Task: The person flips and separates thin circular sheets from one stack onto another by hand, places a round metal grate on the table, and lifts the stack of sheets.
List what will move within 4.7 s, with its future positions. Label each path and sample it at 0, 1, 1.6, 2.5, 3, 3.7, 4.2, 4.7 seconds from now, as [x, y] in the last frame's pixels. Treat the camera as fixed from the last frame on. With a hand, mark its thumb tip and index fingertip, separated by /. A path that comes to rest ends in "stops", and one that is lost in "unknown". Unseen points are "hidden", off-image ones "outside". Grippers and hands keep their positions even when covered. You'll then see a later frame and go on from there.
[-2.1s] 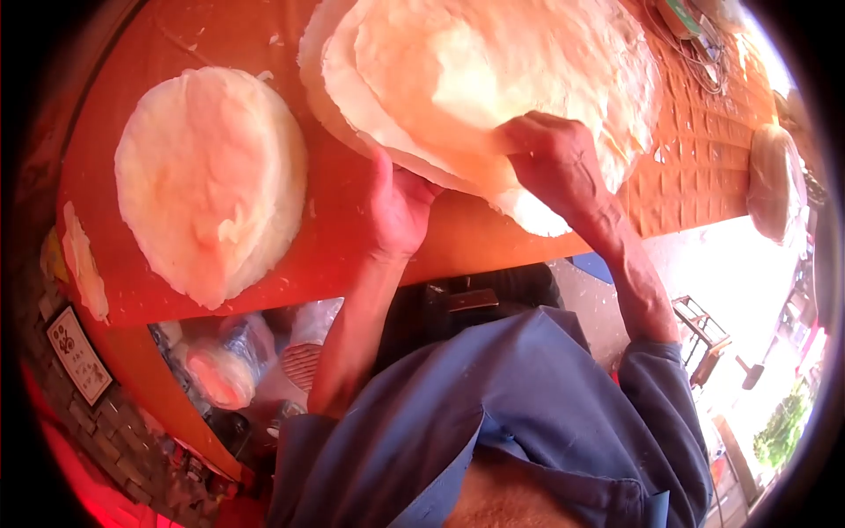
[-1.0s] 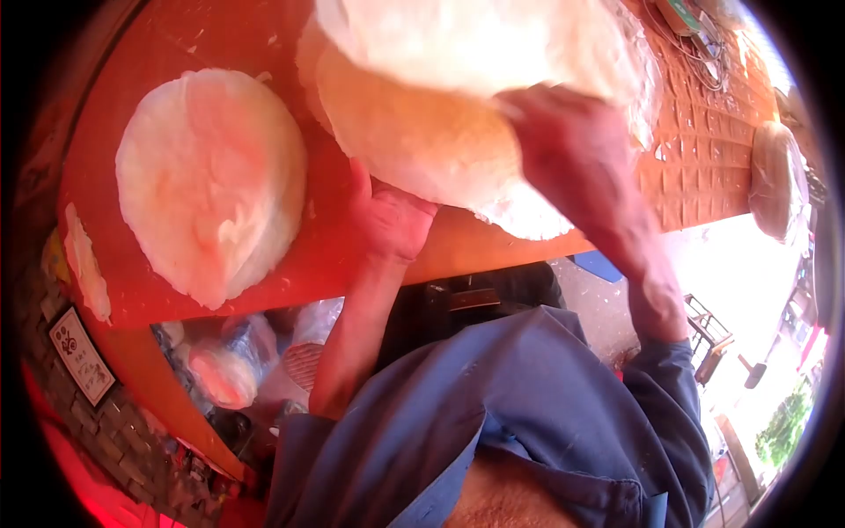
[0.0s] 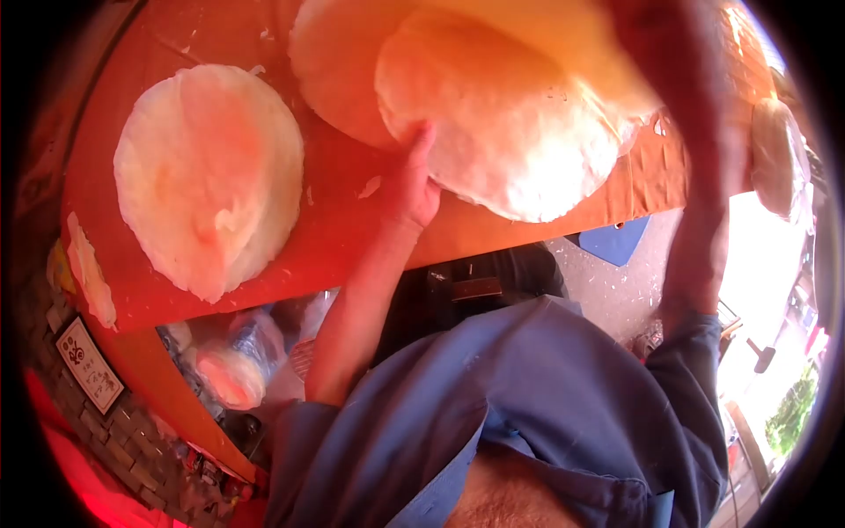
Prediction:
stack of thin round sheets: [554, 26] [485, 94] [643, 34] [454, 42] [419, 45] [419, 41] [414, 50] [442, 34]
thin round sheet: [343, 66] [343, 66] [343, 66] [350, 101] [323, 94] [324, 70] [308, 80] [396, 104]
left hand: [426, 126]/[432, 114] [414, 150]/[437, 144] [370, 145]/[381, 141] [351, 130]/[354, 129] [337, 107]/[355, 92] [338, 86]/[352, 74] [366, 96]/[370, 83] [454, 178]/[446, 150]
right hand: [595, 22]/[586, 16] [444, 220]/[449, 178] [629, 9]/[622, 0] [504, 81]/[491, 79] [454, 84]/[450, 88] [444, 83]/[438, 84] [364, 116]/[409, 87] [542, 64]/[543, 69]

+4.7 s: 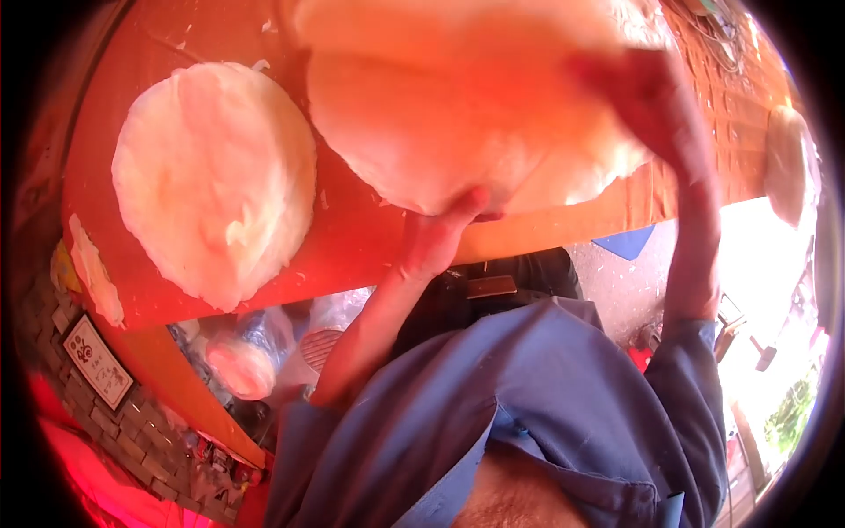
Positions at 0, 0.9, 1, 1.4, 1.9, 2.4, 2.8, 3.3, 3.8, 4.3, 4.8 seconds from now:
stack of thin round sheets: [475, 33] [555, 28] [474, 91] [461, 115] [474, 127] [488, 139] [491, 136] [493, 150] [494, 152] [497, 146] [504, 150]
thin round sheet: [442, 132] [455, 134] [440, 206] hidden hidden hidden hidden hidden hidden hidden hidden
left hand: [483, 189]/[474, 156] [391, 189]/[411, 169] [386, 189]/[410, 169] [374, 195]/[421, 176] [364, 175]/[374, 154] [367, 168]/[385, 139] [374, 155]/[375, 138] [369, 181]/[414, 148] [390, 195]/[416, 167] [394, 196]/[418, 159] [348, 188]/[428, 193]
right hand: [584, 76]/[585, 80] [577, 102]/[569, 106] [489, 178]/[487, 175] [466, 227]/[461, 197] [518, 252]/[502, 228] [630, 168]/[649, 149] [616, 165]/[630, 141] [437, 231]/[458, 185] [419, 231]/[456, 190] [447, 203]/[465, 206] [391, 235]/[447, 194]

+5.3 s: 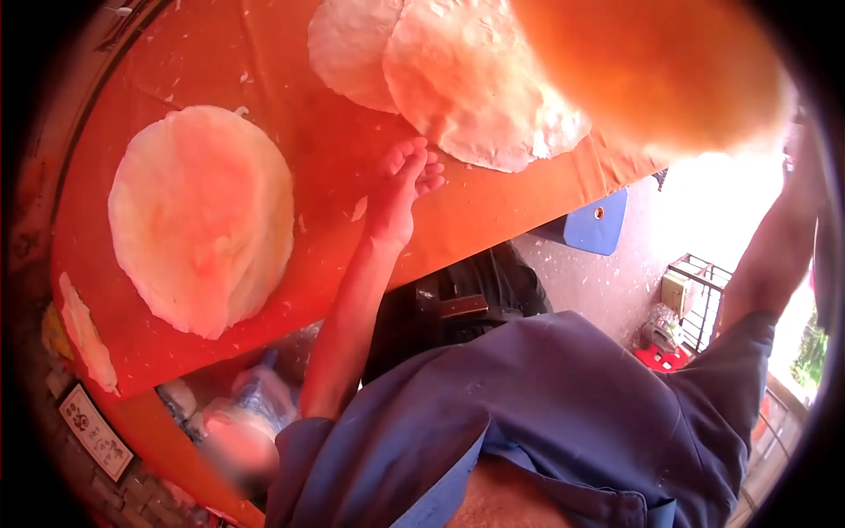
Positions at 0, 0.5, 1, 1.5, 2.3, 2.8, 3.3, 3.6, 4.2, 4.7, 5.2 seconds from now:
stack of thin round sheets: [647, 66] [512, 53] [501, 59] [491, 41] [516, 42] [514, 45] [521, 14] [564, 31] [664, 22] [481, 81] [475, 86]
thin round sheet: [482, 86] [482, 86] [482, 86] [482, 86] [501, 59] [507, 51] [525, 6] [507, 43] [492, 75] [466, 138] hidden
left hand: [420, 151]/[424, 143] [427, 132]/[430, 137] [444, 124]/[458, 118] [449, 99]/[465, 95] [457, 97]/[450, 95] [476, 74]/[491, 83] [489, 61]/[508, 65] [457, 125]/[474, 113] [411, 164]/[427, 155] [418, 170]/[444, 170] [403, 163]/[430, 171]

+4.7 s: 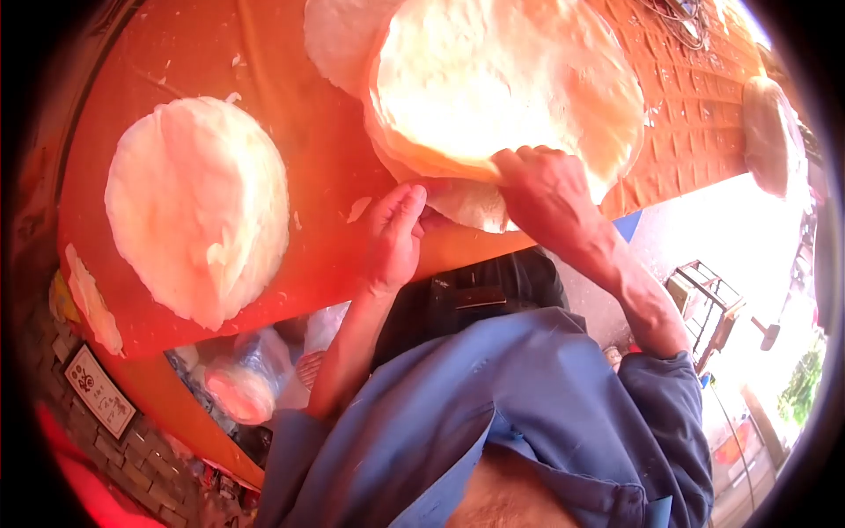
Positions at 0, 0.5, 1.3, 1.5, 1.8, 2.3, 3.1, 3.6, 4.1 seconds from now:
stack of thin round sheets: [502, 86] [492, 94] [752, 126] [752, 67] [450, 4] [432, 11] [484, 39] [391, 73] [437, 74]
thin round sheet: [341, 37] [341, 37] [341, 37] [432, 20] [426, 96] hidden hidden hidden hidden
left hand: [416, 189]/[446, 188] [399, 184]/[428, 196] [355, 101]/[352, 103] [365, 89]/[371, 94] [384, 94]/[388, 98] [378, 86]/[394, 79] [447, 134]/[430, 98] [304, 121]/[313, 95] [302, 126]/[318, 110]
right hand: [510, 178]/[516, 178] [485, 191]/[482, 159] unknown

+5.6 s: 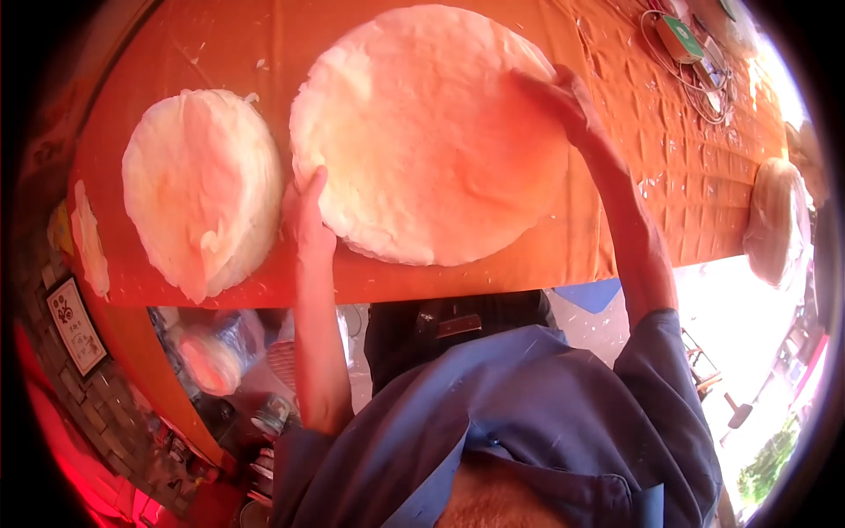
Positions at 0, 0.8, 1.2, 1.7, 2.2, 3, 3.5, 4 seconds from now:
stack of thin round sheets: [429, 135] [424, 142] [424, 141] [424, 141] [424, 141] [322, 146] [205, 191] [198, 204]
left hand: [326, 172]/[319, 154] [329, 184]/[315, 173] [338, 201]/[317, 180] [337, 199]/[316, 179] [336, 195]/[318, 174] [143, 221]/[152, 194] [149, 227]/[150, 217] [150, 232]/[152, 221]
right hand: [515, 77]/[530, 83] [505, 83]/[528, 61] [485, 73]/[508, 46] [486, 64]/[506, 63] [489, 51]/[500, 43] outside [214, 153]/[228, 146] [167, 204]/[201, 182]

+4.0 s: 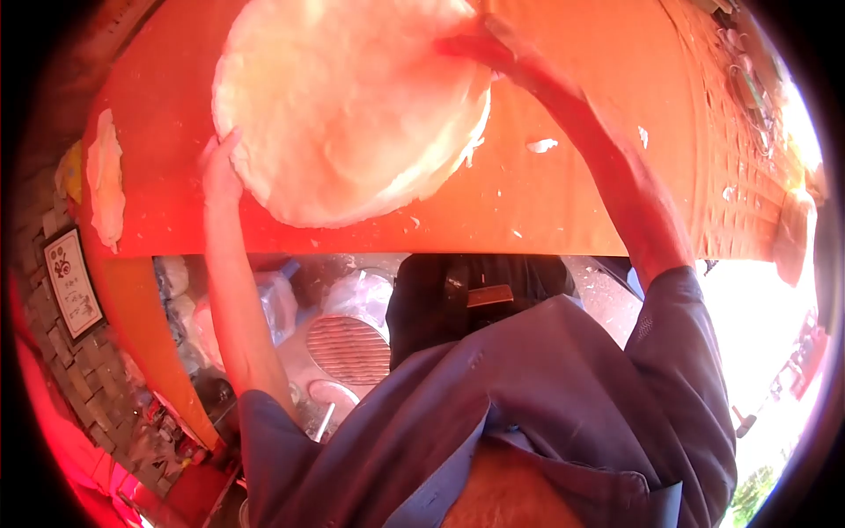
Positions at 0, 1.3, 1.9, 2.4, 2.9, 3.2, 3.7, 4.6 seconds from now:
thick stack of round sheets: [416, 185] hidden hidden hidden [380, 119] [394, 119] [401, 112] [401, 112]
left hand: [238, 130]/[236, 122] [290, 36]/outside [305, 50]/[304, 11] [297, 54]/[295, 16] [245, 129]/[239, 113] [241, 123]/[250, 110] [283, 160]/[276, 129] [270, 511]/[254, 468]
right hand: [433, 37]/[453, 48] [333, 166]/[362, 100] [350, 171]/[367, 107] [391, 106]/[412, 54] [421, 6]/outside [423, 11]/outside [299, 21]/outside [301, 13]/outside

